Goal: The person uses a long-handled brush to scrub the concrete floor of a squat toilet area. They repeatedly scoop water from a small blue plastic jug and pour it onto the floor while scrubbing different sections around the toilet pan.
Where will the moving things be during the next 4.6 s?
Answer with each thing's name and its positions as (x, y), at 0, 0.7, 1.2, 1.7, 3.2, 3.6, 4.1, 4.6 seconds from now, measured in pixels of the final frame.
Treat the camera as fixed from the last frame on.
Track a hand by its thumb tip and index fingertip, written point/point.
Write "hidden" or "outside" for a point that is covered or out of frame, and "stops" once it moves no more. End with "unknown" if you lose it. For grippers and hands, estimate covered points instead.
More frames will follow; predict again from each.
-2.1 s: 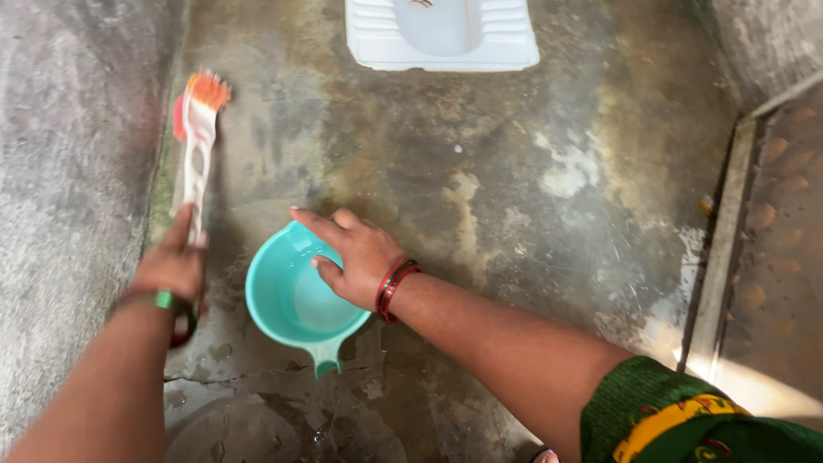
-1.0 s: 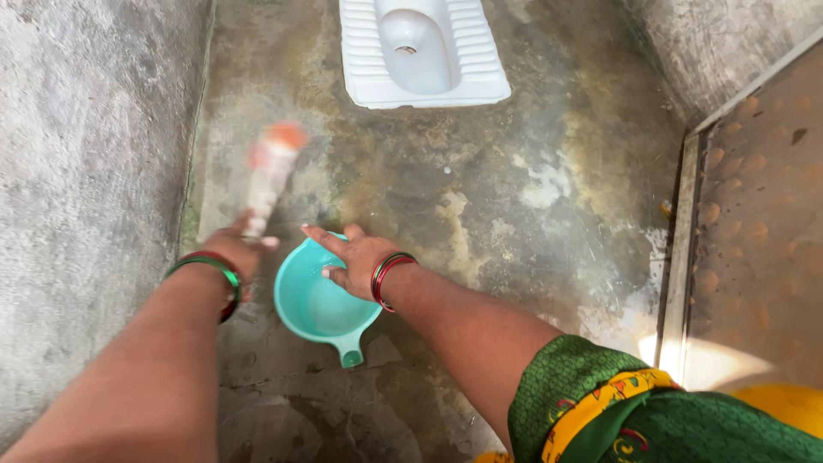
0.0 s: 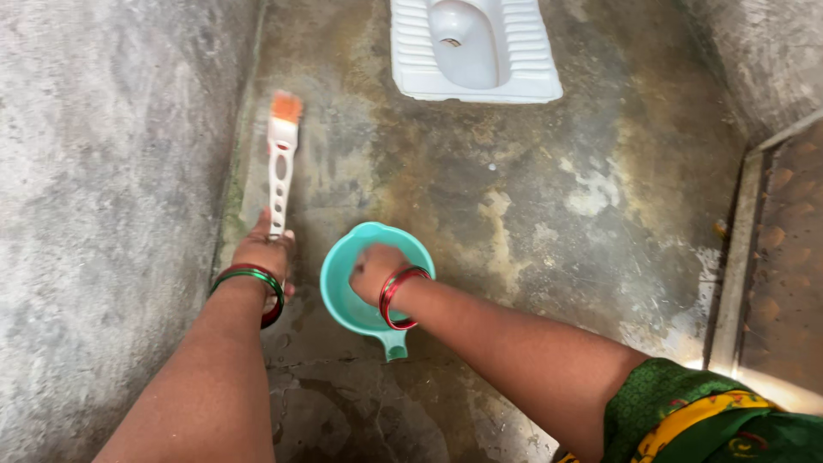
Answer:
white long-handled scrub brush with orange bristles: (280, 174) (285, 172) (365, 163) (421, 160) (335, 128) (349, 149) (426, 164) (475, 173)
turquoise plastic jug: (377, 282) (377, 282) (377, 282) (374, 261) (362, 237) stops
left hand: (290, 235)/(270, 214) (286, 192)/(298, 193) (333, 205)/(322, 196) (338, 231)/(337, 218) (403, 275)/(369, 193) (402, 273)/(369, 190) (405, 266)/(372, 189) (396, 246)/(373, 192)
right hand: (359, 272)/(360, 272) (318, 121)/(313, 136) (382, 183)/(375, 178) (460, 207)/(443, 179) (395, 164)/(369, 140) (413, 181)/(389, 154) (493, 206)/(462, 178) (534, 224)/(512, 194)

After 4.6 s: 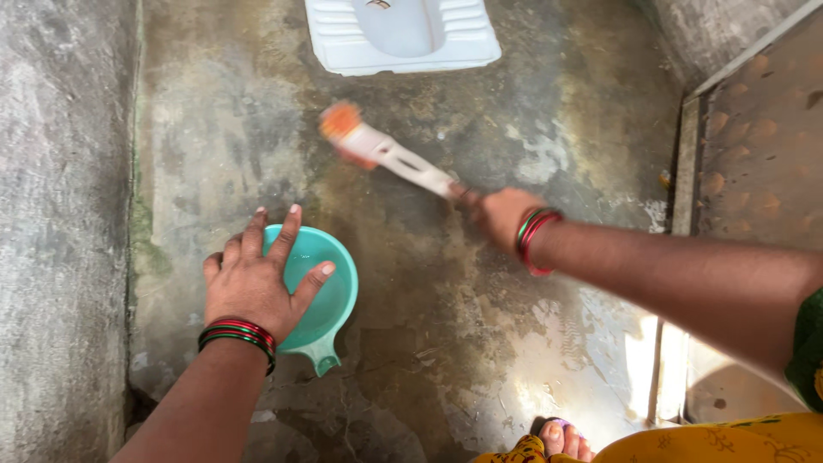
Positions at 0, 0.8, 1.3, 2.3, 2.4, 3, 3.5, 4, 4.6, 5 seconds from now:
white long-handled scrub brush with orange bristles: (411, 167) (390, 196) (438, 152) (443, 191) (459, 164) (415, 188) (385, 183) (378, 176) (299, 197) (250, 160)
left hand: (331, 269)/(295, 208) (336, 279)/(294, 206) (317, 237)/(306, 226) (405, 182)/(405, 130) (372, 211)/(375, 157) (347, 250)/(265, 197) (334, 282)/(294, 197) (330, 299)/(287, 209) (330, 299)/(289, 211) (334, 296)/(294, 200)
right hand: (482, 218)/(455, 186) (473, 237)/(448, 212) (497, 205)/(471, 175) (506, 243)/(482, 215) (505, 218)/(496, 201) (481, 229)/(452, 204) (451, 228)/(428, 198) (429, 211)/(422, 201) (384, 210)/(346, 193) (329, 186)/(296, 163)

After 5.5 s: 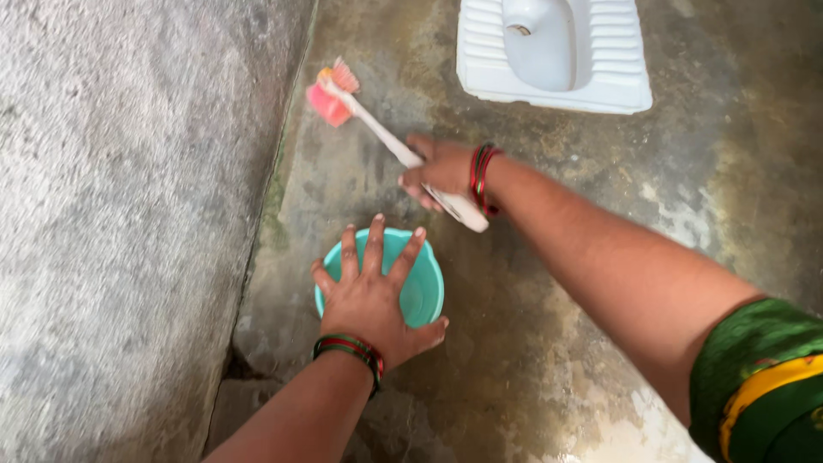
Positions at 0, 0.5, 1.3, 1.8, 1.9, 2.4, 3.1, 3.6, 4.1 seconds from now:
white long-handled scrub brush with orange bristles: (392, 144) (338, 171) (285, 188) (310, 136) (327, 152) (375, 166) (372, 209) (400, 208) (446, 176)
left hand: (436, 331)/(421, 229) (432, 336)/(399, 260) (439, 325)/(440, 244) (435, 338)/(406, 247) (437, 339)/(413, 239) (436, 339)/(415, 237) (435, 335)/(413, 234) stops
right hand: (408, 184)/(404, 151) (328, 205)/(331, 186) (258, 250)/(290, 212) (298, 184)/(312, 148) (329, 210)/(327, 161) (464, 206)/(425, 168) (464, 233)/(426, 202) (502, 237)/(464, 205) (533, 230)/(504, 195)

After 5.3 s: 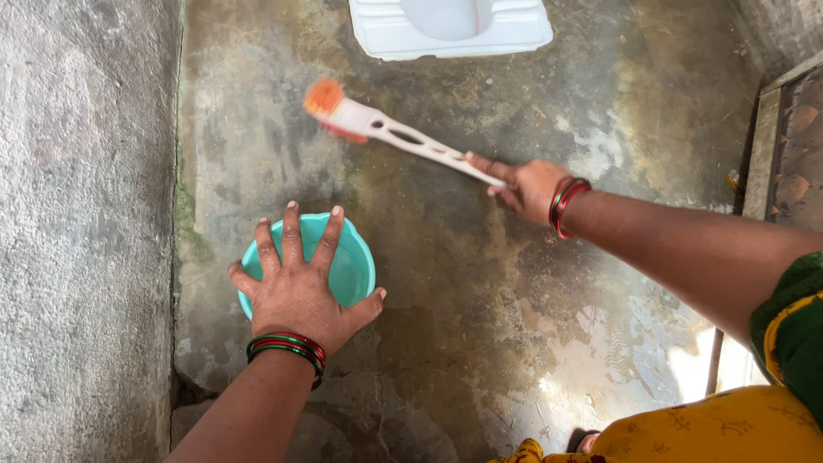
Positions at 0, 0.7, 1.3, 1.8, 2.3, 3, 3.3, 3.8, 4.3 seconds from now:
white long-handled scrub brush with orange bristles: (411, 139) (444, 185) (457, 224) (489, 229) (568, 181) (574, 180) (549, 198) (550, 151) (595, 137)
turquoise plastic jug: (307, 271) (307, 271) (307, 271) (307, 271) (307, 271) (425, 218) (426, 213) (440, 197) (447, 183)
left hand: (377, 302)/(341, 209) (325, 243)/(312, 246) (404, 153)/(421, 149) (425, 206)/(421, 145) (349, 239)/(268, 190) (433, 235)/(409, 165) (445, 226)/(405, 168) (444, 223)/(408, 165) (448, 207)/(405, 164)
right hand: (495, 198)/(469, 164) (538, 236)/(508, 201) (554, 266)/(520, 228) (572, 282)/(535, 235) (600, 241)/(581, 188) (611, 238)/(593, 193) (578, 256)/(550, 213) (569, 218)/(549, 166) (571, 176)/(588, 142)

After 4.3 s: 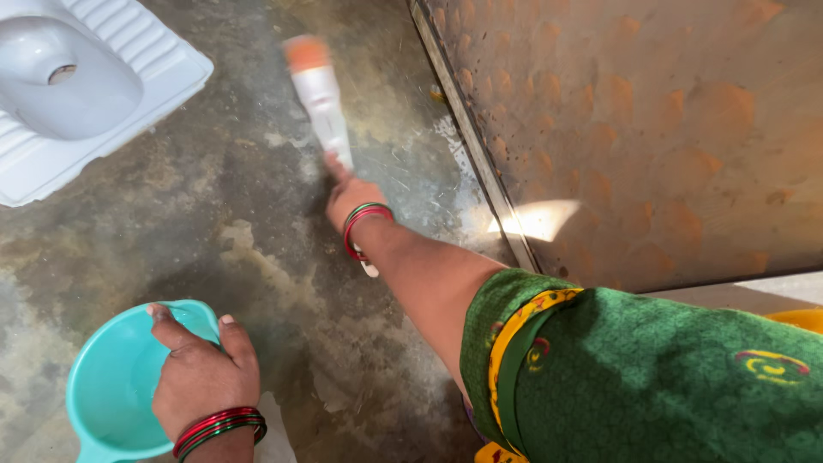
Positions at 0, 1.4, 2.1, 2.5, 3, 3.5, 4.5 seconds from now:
white long-handled scrub brush with orange bristles: (334, 144) (342, 123) (353, 93) (335, 85) (387, 78) (382, 80) (330, 94)
left hand: (229, 322)/(145, 317) (224, 333)/(139, 325) stops
right hand: (340, 190)/(333, 150) (360, 169)/(363, 123) (347, 138)/(373, 113) (358, 140)/(366, 115) (394, 121)/(399, 108) (380, 138)/(379, 135) (371, 149)/(372, 131)

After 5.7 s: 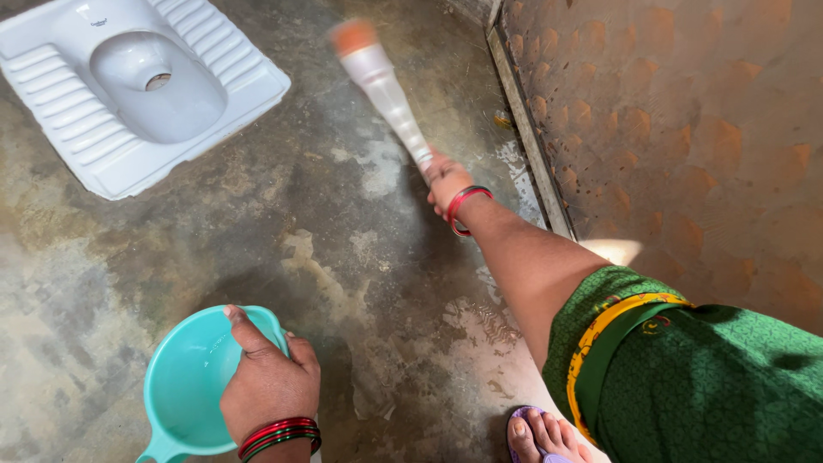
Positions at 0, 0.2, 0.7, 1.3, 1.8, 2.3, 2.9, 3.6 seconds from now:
white long-handled scrub brush with orange bristles: (399, 113) (370, 124) (389, 120) (433, 126) (406, 103) (446, 121) (394, 180) (362, 248)
turquoise plastic jug: (217, 381) (214, 382) (217, 377) (222, 376) (227, 380) (229, 378) (226, 379) (237, 347)
left hand: (290, 335)/(219, 310) (290, 335)/(218, 310) (289, 335)/(219, 309) (295, 333)/(223, 306) (300, 336)/(228, 309) (303, 338)/(229, 309) (300, 335)/(229, 308) (214, 339)/(232, 333)
right hand: (427, 164)/(427, 145) (415, 173)/(413, 155) (430, 180)/(428, 165) (434, 193)/(438, 207) (447, 132)/(448, 120) (495, 188)/(483, 149) (486, 234)/(453, 207) (478, 259)/(423, 244)

